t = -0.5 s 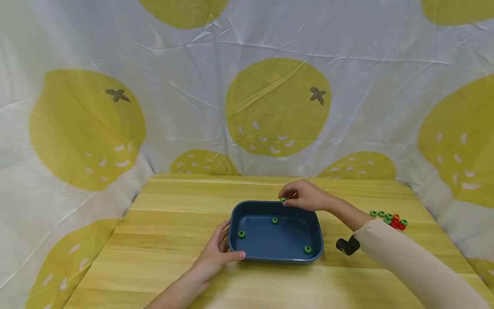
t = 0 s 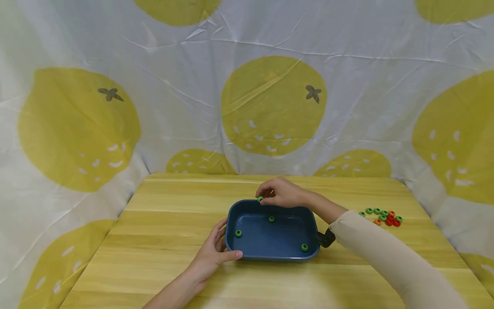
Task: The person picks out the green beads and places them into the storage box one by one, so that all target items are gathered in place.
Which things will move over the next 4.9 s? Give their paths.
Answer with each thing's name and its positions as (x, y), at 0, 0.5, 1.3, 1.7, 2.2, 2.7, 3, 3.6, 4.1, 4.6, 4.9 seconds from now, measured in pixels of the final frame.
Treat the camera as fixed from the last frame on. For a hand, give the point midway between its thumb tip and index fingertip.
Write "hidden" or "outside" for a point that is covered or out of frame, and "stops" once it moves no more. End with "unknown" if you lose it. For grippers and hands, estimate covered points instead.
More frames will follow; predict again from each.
green bead: (261, 199) (246, 206) (246, 254) stops
right hand: (254, 202) (239, 209) (257, 205) (272, 203) (286, 204) (300, 204) (314, 203) (339, 202) (354, 207) (356, 215) (357, 219)

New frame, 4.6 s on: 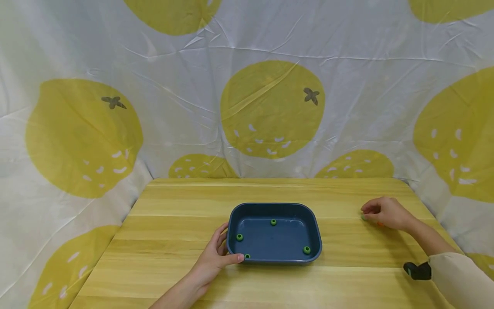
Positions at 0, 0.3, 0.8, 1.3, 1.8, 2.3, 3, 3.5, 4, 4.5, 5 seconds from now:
green bead: (364, 216) (364, 218) (364, 217) (359, 211) (352, 206) (334, 204) (313, 202) (297, 202) (278, 203) (264, 209) (250, 220)
right hand: (358, 216) (359, 220) (358, 220) (352, 214) (345, 207) (328, 206) (306, 207) (292, 206) (272, 206) (256, 211) (245, 210)

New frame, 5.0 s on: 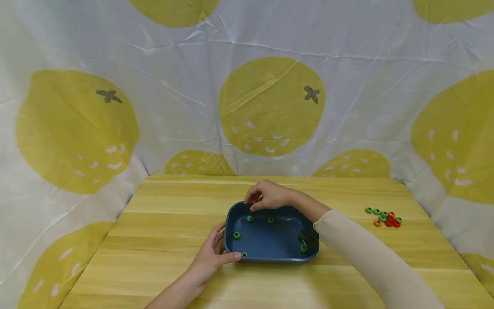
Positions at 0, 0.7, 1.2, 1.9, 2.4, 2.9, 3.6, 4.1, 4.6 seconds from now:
right hand: (243, 208) (261, 206) (281, 204) (318, 199) (346, 197) (377, 201) (395, 218) stops

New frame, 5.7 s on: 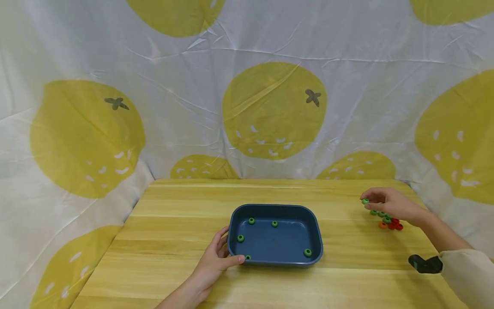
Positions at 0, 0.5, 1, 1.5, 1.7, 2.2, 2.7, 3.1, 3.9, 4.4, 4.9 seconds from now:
green bead: (365, 202) (350, 199) (328, 201) (309, 203) (299, 205) (282, 205) (264, 208) (259, 231) stops
right hand: (359, 203) (343, 202) (321, 204) (302, 206) (293, 208) (275, 208) (258, 211) (256, 211) (275, 210) (291, 208) (307, 204)

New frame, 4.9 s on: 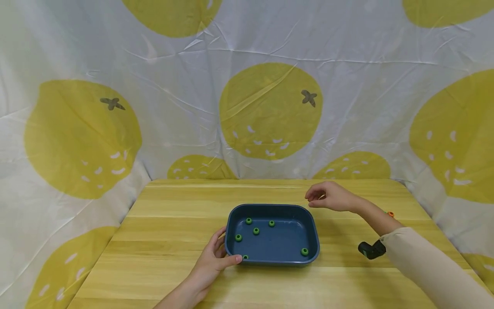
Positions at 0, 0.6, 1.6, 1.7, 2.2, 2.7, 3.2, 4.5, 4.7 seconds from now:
green bead: hidden (369, 211) (369, 211) (369, 211) (368, 209) (371, 202) (356, 196) (319, 202) (309, 204)
right hand: (303, 204) (328, 201) (361, 208) (362, 210) (362, 212) (363, 204) (349, 198) (313, 206) (303, 208)

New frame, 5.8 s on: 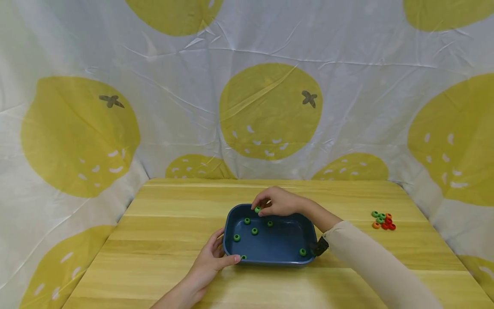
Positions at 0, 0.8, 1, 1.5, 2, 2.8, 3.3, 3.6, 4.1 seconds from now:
green bead: (258, 210) (248, 228) stops
right hand: (250, 214) (249, 217) (252, 217) (263, 214) (278, 211) (315, 201) (343, 197) (358, 198) (370, 208)

